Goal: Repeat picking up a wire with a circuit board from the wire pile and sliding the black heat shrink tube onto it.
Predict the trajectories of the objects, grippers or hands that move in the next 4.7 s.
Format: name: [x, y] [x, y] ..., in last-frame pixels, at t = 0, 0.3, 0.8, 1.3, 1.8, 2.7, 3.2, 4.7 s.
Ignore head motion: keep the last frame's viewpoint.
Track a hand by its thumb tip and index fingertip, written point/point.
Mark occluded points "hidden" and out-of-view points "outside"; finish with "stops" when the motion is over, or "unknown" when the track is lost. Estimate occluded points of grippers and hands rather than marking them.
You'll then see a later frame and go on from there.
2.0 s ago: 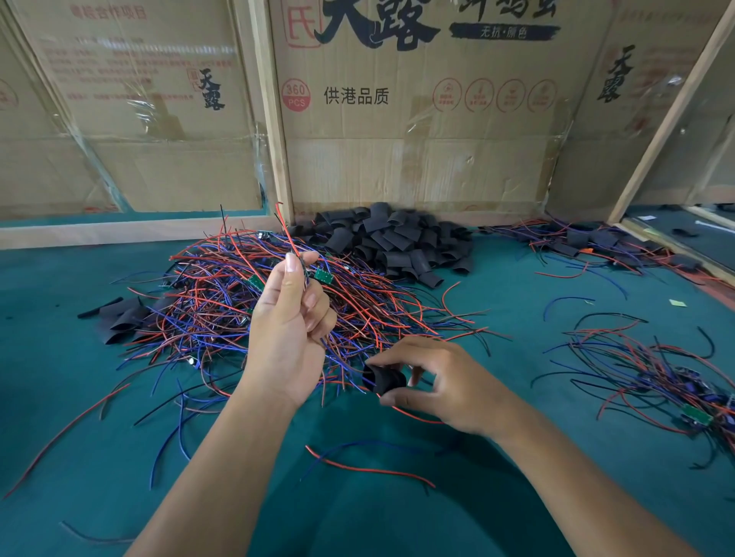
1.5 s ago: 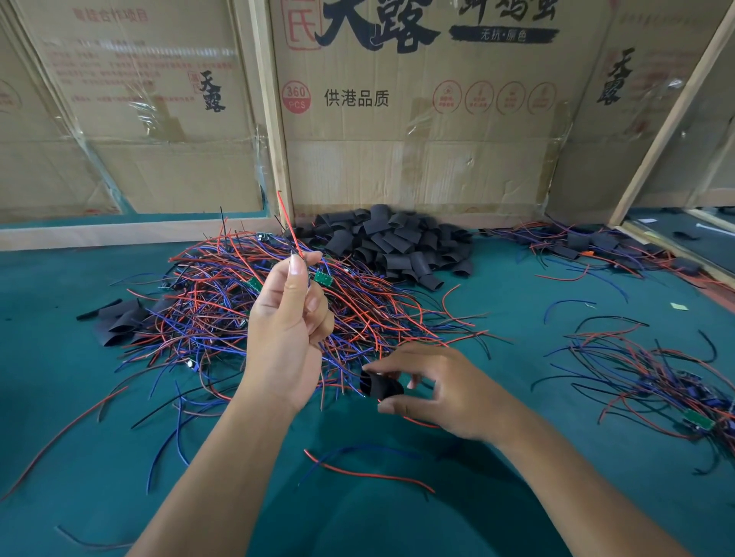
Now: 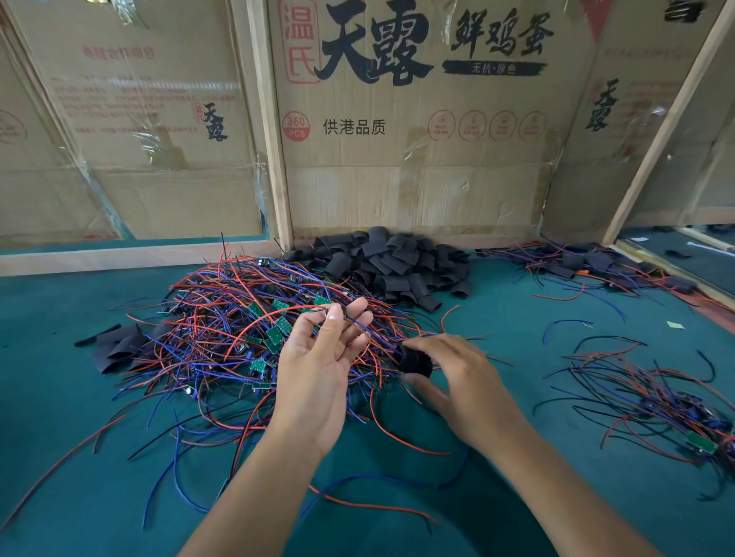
circuit board with red and blue wires: [342, 312] [348, 320] [373, 333] [390, 343] [398, 351] [402, 359] [407, 352] hidden
left hand: [336, 308]/[339, 317] [343, 311]/[342, 315] [379, 330]/[376, 331] [380, 336]/[384, 342] [394, 351]/[390, 350] [388, 358]/[384, 357] [393, 347]/[383, 353] [371, 344]/[371, 350]
right hand: [403, 375]/[405, 348] [408, 361]/[413, 333] [406, 364]/[410, 331] [408, 364]/[408, 333] [405, 367]/[404, 333] [403, 376]/[406, 347] [422, 363]/[414, 339] [489, 261]/[472, 256]

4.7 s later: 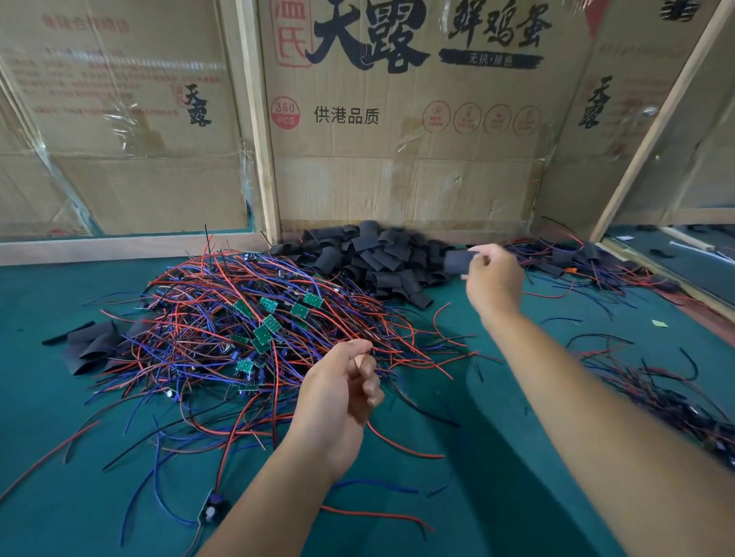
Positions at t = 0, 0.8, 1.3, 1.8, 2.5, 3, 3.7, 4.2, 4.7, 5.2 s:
black heat shrink tube: [459, 263] [397, 372] [413, 353] [413, 352] [443, 335] [449, 327] [438, 327] [465, 330] [458, 344] [451, 345]
circuit board with red and blue wires: [262, 335] [262, 335] [262, 335] [262, 329] [301, 353] [312, 320] [306, 312] [334, 323] [328, 319] [319, 316]
left hand: [365, 344]/[364, 351] [401, 361]/[393, 366] [291, 325]/[250, 329] [275, 317]/[258, 351] [338, 325]/[290, 365] [320, 301]/[317, 316] [305, 299]/[306, 304] [346, 318]/[349, 299] [335, 309]/[338, 297] [319, 302]/[322, 292]
right hand: [483, 259]/[466, 253] [386, 392]/[404, 388] [400, 365]/[412, 337] [403, 359]/[413, 325] [426, 338]/[446, 317] [435, 330]/[458, 310] [427, 340]/[439, 307] [452, 340]/[458, 321] [442, 363]/[455, 338] [435, 358]/[451, 337]

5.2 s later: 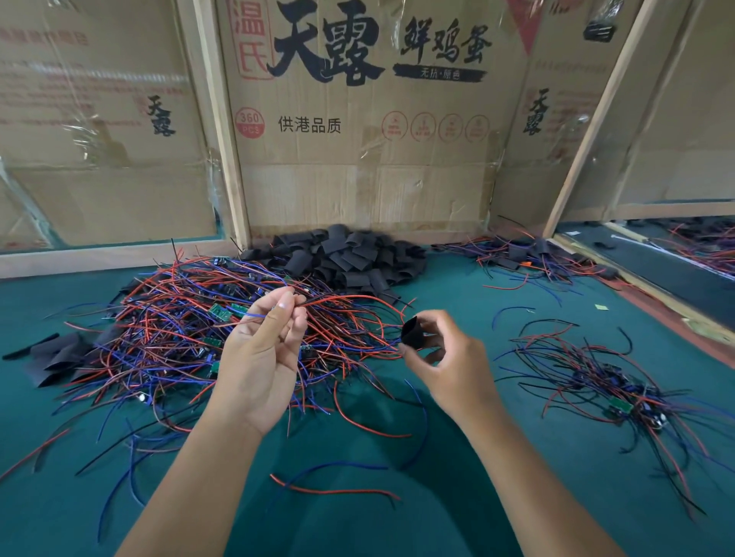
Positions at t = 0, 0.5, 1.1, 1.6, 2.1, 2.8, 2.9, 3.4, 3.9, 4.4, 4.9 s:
black heat shrink tube: [413, 333] [416, 326] [417, 327] [420, 330] [394, 342] [394, 352] [393, 352] [392, 345] [392, 345] [391, 348] [395, 358]
circuit board with red and blue wires: [286, 309] [288, 312] [293, 315] [304, 321] [350, 333] [370, 342] [371, 342] [377, 340] [385, 343] [385, 347] [392, 357]
left hand: [286, 297]/[289, 288] [291, 301]/[292, 297] [302, 307]/[299, 302] [312, 312]/[309, 308] [360, 341]/[355, 326] [362, 349]/[361, 333] [362, 348]/[362, 334] [361, 350]/[364, 341] [361, 341]/[373, 341] [365, 345]/[379, 351] [374, 352]/[386, 364]
right hand: [400, 347]/[412, 326] [402, 337]/[418, 313] [404, 339]/[418, 311] [405, 341]/[418, 317] [387, 359]/[386, 322] [382, 366]/[376, 332] [381, 364]/[376, 331] [381, 359]/[384, 331] [382, 354]/[382, 326] [382, 351]/[380, 333] [380, 370]/[387, 347]

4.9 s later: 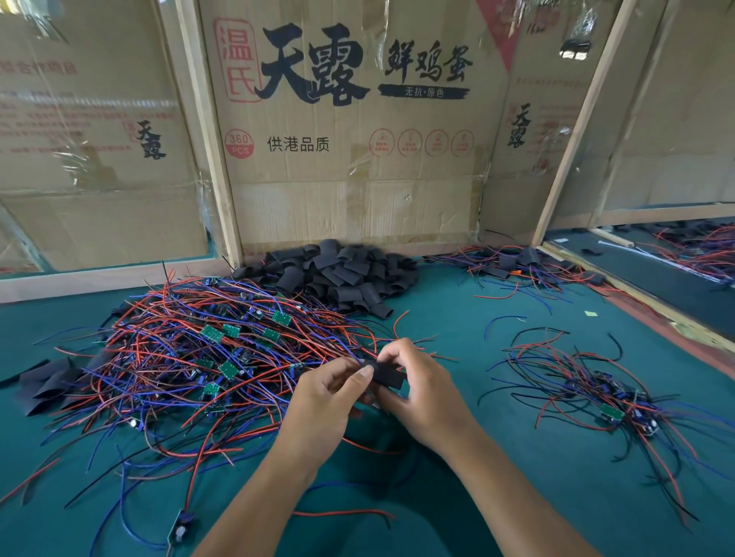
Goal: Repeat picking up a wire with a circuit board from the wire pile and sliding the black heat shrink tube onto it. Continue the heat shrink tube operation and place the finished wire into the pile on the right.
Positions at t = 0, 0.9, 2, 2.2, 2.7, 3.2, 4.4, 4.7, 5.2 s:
black heat shrink tube: [386, 376] [475, 293] [482, 276] stops
circuit board with red and blue wires: [382, 374] [472, 293] [482, 276] stops
black heat shrink tube: hidden hidden hidden [366, 292] [344, 370] [358, 414] [440, 326] [439, 333] [417, 331]
circuit board with red and blue wires: hidden hidden hidden hidden hidden hidden [301, 351] [292, 322] [258, 321]
left hand: [367, 368]/[378, 381] [369, 381]/[373, 398] [388, 399]/[383, 411] [377, 385]/[375, 401] [335, 340]/[341, 355] [352, 354]/[359, 363] [309, 357]/[313, 340] [304, 325]/[296, 320] [263, 318]/[246, 324]
right hand: [373, 386]/[379, 363] [477, 303]/[481, 291] [368, 299]/[372, 294] [387, 289]/[384, 291] [359, 365]/[351, 359] [344, 391]/[347, 387] [434, 323]/[422, 325] [436, 321]/[431, 324] [404, 331]/[402, 312]

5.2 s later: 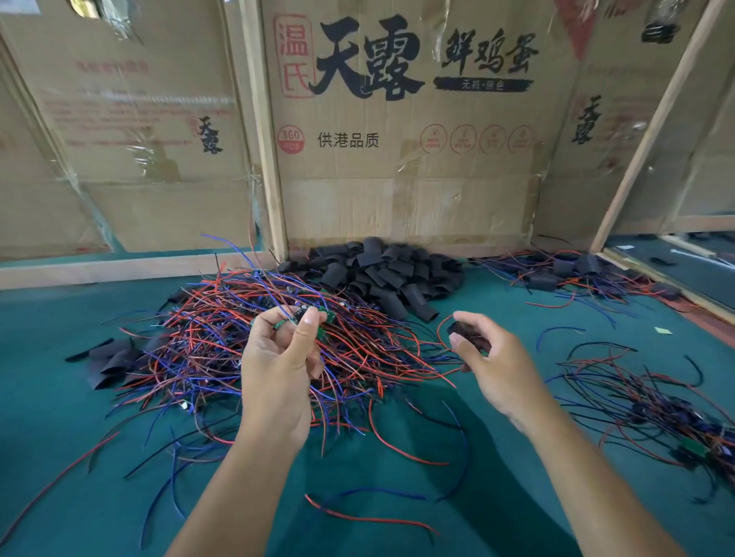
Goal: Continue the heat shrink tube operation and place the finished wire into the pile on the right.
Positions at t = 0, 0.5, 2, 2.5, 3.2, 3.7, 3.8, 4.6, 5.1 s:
black heat shrink tube: [465, 336] [423, 363] [413, 367] [408, 369] [410, 366] [416, 348] [414, 348] [414, 353] [411, 357]
circuit board with red and blue wires: [305, 316] [281, 313] [281, 321] [278, 324] [326, 324] [386, 340] [388, 342] [398, 350] [400, 355]
left hand: [310, 313]/[294, 318] [282, 306]/[267, 314] [282, 312]/[267, 321] [281, 314]/[265, 327] [330, 320]/[330, 314] [383, 339]/[384, 332] [383, 343]/[387, 336] [379, 346]/[387, 351] [380, 343]/[389, 349]
right hand: [450, 336]/[448, 316] [420, 372]/[407, 349] [398, 379]/[391, 344] [396, 381]/[387, 344] [396, 377]/[393, 344] [400, 361]/[400, 324] [399, 361]/[397, 325] [398, 365]/[400, 331] [398, 364]/[395, 334]

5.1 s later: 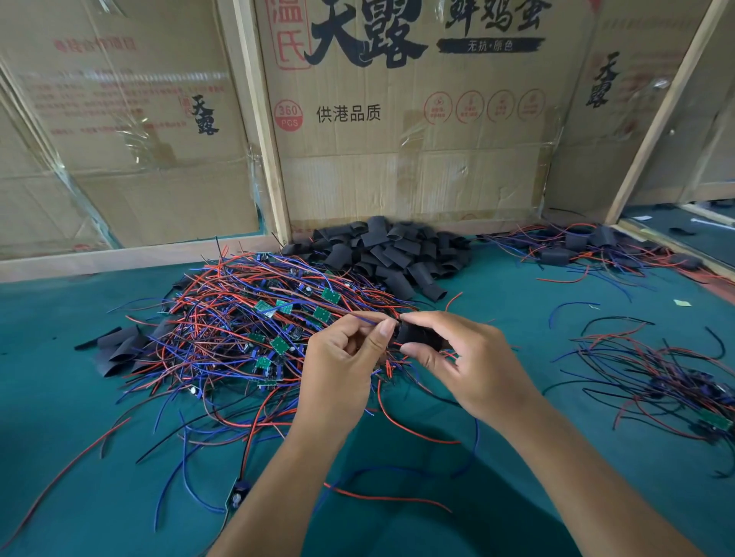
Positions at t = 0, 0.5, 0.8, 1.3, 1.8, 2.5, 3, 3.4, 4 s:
black heat shrink tube: [420, 336] [420, 345] [423, 338] [503, 253] hidden hidden hidden hidden hidden
circuit board with red and blue wires: [409, 334] [412, 342] [416, 337] [501, 252] hidden hidden hidden hidden hidden
black heat shrink tube: [434, 291] [434, 291] [434, 291] [434, 291] [434, 291] [427, 316] [412, 345] [431, 332] [438, 333]
circuit board with red and blue wires: [238, 495] [238, 495] [238, 495] [238, 495] [238, 495] [238, 495] [237, 497] [237, 498] [346, 492]
left hand: [388, 322]/[398, 329] [393, 325]/[405, 332] [390, 327]/[401, 341] [402, 347]/[405, 367] [403, 353]/[394, 378] [421, 358]/[407, 355] [409, 365]/[402, 355] [269, 461]/[249, 433] [356, 390]/[335, 404]
right hand: [407, 343]/[403, 314] [409, 357]/[408, 330] [410, 347]/[405, 334] [500, 264]/[506, 250] [484, 259]/[496, 247] [424, 286]/[433, 309] [413, 331]/[418, 344] [430, 325]/[433, 328] [434, 323]/[435, 328]

